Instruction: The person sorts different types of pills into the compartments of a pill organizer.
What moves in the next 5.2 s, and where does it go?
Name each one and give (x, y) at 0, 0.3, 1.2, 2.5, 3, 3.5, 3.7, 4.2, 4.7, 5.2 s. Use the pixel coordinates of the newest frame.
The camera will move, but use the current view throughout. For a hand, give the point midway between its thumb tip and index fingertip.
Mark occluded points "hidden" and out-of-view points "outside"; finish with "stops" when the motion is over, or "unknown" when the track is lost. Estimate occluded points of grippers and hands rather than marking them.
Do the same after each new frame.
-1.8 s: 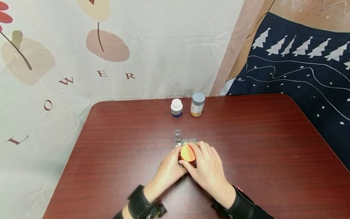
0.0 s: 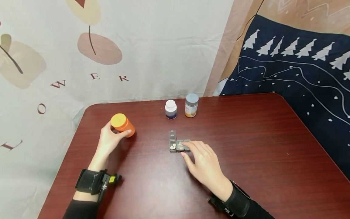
orange pill bottle with yellow cap: (123, 125) (115, 116) (106, 113) stops
left hand: (125, 126) (116, 117) (105, 112) (101, 119) (120, 126) (154, 133) (166, 137) (172, 142) (173, 143) (173, 144)
right hand: (183, 150) (183, 150) (184, 148) (185, 148) (187, 143) (181, 137) (179, 135) (179, 134) (175, 136) (175, 148)

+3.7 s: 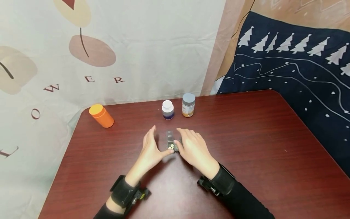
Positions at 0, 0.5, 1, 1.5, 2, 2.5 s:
left hand: (163, 138) (170, 142) (170, 143) (171, 145) stops
right hand: (176, 136) (176, 134) (172, 137) (172, 148) (174, 156) (174, 156)

